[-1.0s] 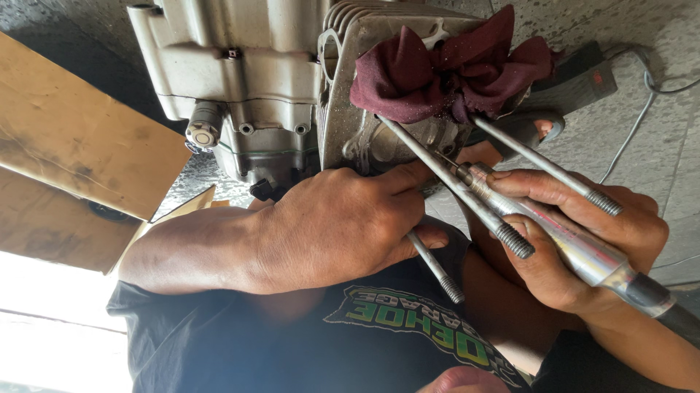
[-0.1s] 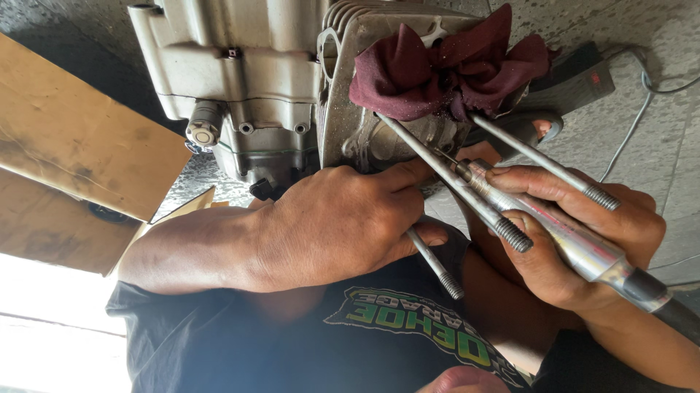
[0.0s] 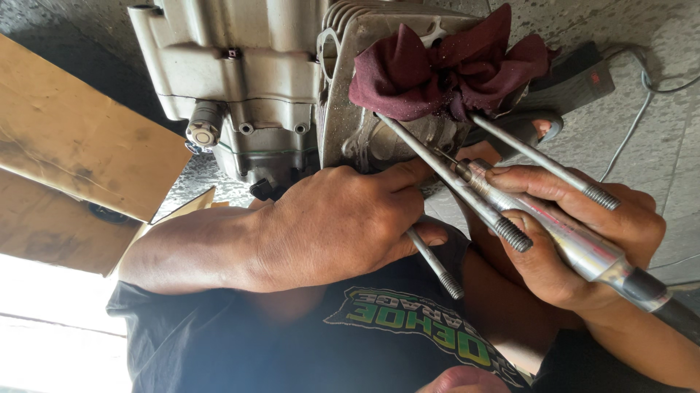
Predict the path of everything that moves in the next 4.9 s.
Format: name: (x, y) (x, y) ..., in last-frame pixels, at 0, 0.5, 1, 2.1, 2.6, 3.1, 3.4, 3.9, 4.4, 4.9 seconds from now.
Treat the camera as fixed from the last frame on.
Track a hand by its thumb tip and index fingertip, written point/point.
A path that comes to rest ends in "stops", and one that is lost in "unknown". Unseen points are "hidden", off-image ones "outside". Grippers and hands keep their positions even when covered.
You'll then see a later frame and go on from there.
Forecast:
silver rotary grinder handpiece: (567, 238) (567, 238) (567, 237) (565, 237) (565, 240) (565, 239) (559, 240) (549, 242) (548, 242) (543, 242)
left hand: (438, 253)/(388, 220) (437, 256)/(385, 222) (437, 254)/(385, 223) (437, 256)/(385, 224) (436, 258)/(384, 225) (434, 259)/(391, 226) (429, 260)/(387, 226) (423, 259)/(377, 229) (421, 258)/(376, 228) (420, 261)/(369, 230)
right hand: (504, 209)/(499, 192) (496, 207)/(486, 186) (509, 210)/(507, 175) (510, 213)/(506, 185) (504, 213)/(500, 180) (500, 209)/(502, 173) (498, 216)/(499, 181) (479, 220)/(479, 196) (486, 216)/(489, 179) (483, 219)/(487, 181)

